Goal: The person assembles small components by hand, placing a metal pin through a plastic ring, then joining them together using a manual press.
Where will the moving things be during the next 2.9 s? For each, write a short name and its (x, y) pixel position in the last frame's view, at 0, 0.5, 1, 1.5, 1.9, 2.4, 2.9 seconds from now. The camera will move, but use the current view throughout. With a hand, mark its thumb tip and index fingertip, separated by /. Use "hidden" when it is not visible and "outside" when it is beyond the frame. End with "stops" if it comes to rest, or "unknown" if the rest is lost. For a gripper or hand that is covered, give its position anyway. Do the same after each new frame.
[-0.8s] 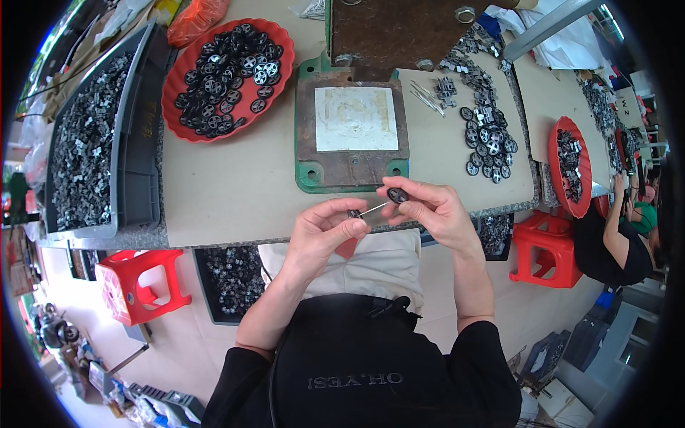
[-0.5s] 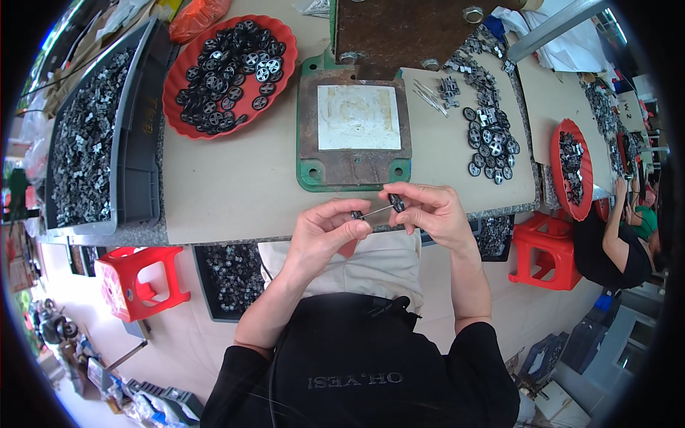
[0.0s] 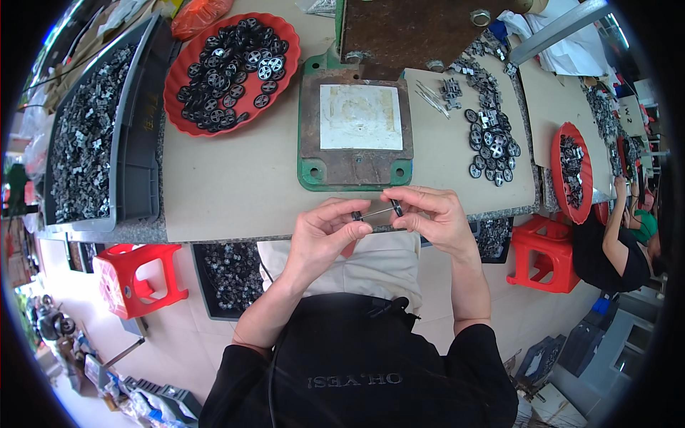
black plastic wheel: (396, 207) (399, 210) (397, 204) (394, 203) (397, 207) (392, 206) (403, 193)
thin metal pin: (377, 212) (379, 215) (377, 211) (377, 210) (376, 211) (378, 209) (387, 199)
left hand: (364, 227)/(365, 206) (372, 231)/(369, 202) (368, 228)/(368, 200) (368, 228)/(368, 199) (366, 223)/(366, 196) (365, 216)/(370, 207) (372, 207)/(375, 198)
right hand: (395, 221)/(386, 193) (397, 220)/(389, 192) (394, 217)/(387, 187) (390, 222)/(384, 196) (391, 222)/(385, 192) (388, 216)/(382, 195) (392, 207)/(393, 180)

